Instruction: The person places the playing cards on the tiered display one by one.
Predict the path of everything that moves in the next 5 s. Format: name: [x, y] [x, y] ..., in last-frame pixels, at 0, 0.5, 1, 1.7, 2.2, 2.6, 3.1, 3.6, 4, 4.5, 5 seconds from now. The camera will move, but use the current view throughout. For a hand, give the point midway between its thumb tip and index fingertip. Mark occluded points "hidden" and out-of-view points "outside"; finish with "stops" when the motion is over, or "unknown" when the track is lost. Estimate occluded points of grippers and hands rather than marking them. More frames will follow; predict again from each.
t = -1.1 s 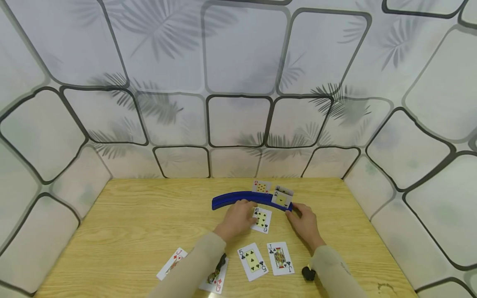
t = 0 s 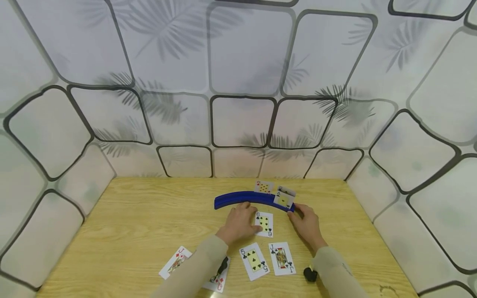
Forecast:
black eight playing card: [264, 224] [263, 225] [262, 221] [264, 218] [265, 212] [263, 209] [262, 204] [263, 200] stops
left hand: [259, 218] [259, 219] [259, 214] [259, 209] [260, 207] [258, 204] [256, 200] [257, 197] stops

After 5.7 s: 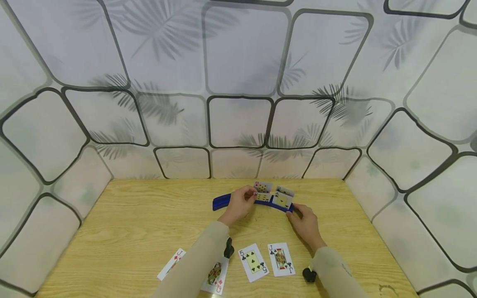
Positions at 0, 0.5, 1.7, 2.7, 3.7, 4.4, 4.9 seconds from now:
left hand: [257, 194] [257, 195] [240, 194] [197, 220] [176, 258] stops

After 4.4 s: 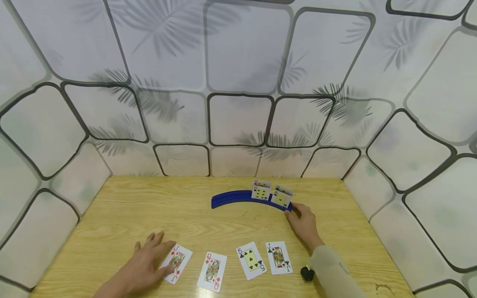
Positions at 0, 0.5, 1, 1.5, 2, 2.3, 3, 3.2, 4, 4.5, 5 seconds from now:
jack of diamonds playing card: [175, 264] [175, 263] [174, 262] [176, 258] [180, 252] [185, 243] [200, 225] [205, 218] [220, 198] [229, 189] [236, 185]
left hand: [176, 255] [176, 254] [176, 255] [175, 253] [177, 238] [181, 233] [197, 218] [202, 213] [214, 194] [224, 186] [231, 182]

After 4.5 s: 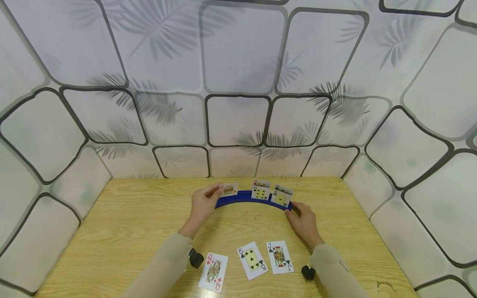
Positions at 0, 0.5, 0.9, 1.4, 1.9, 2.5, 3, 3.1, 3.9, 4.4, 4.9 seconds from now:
jack of diamonds playing card: [228, 190] [235, 185] [236, 184] stops
left hand: [223, 187] [231, 182] [233, 181] [233, 181] [234, 182] [234, 183] [232, 182] [230, 184] [218, 212] [214, 237] [214, 252]

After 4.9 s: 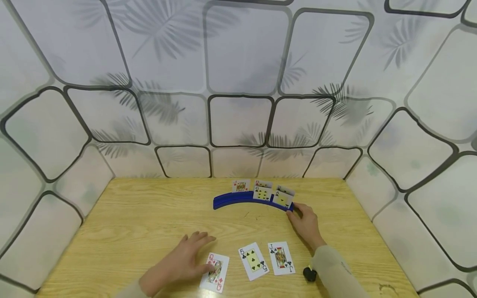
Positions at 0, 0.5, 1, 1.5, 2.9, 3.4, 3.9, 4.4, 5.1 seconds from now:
queen of diamonds playing card: [215, 272] [214, 272] [214, 269] [215, 267] [215, 266] [215, 255] [219, 246] [224, 231] [232, 208]
left hand: [216, 252] [215, 261] [214, 262] [213, 262] [212, 260] [210, 246] [213, 239] [219, 228] [226, 206]

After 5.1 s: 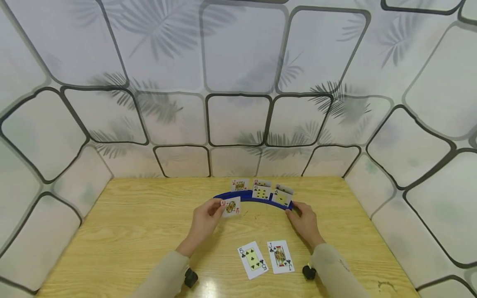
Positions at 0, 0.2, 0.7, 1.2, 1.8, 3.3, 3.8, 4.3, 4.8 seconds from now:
queen of diamonds playing card: [231, 207] [232, 202] [235, 195] [239, 193] stops
left hand: [225, 206] [226, 201] [230, 194] [233, 192] [235, 192] [236, 192] [232, 194] [228, 203] [233, 221]

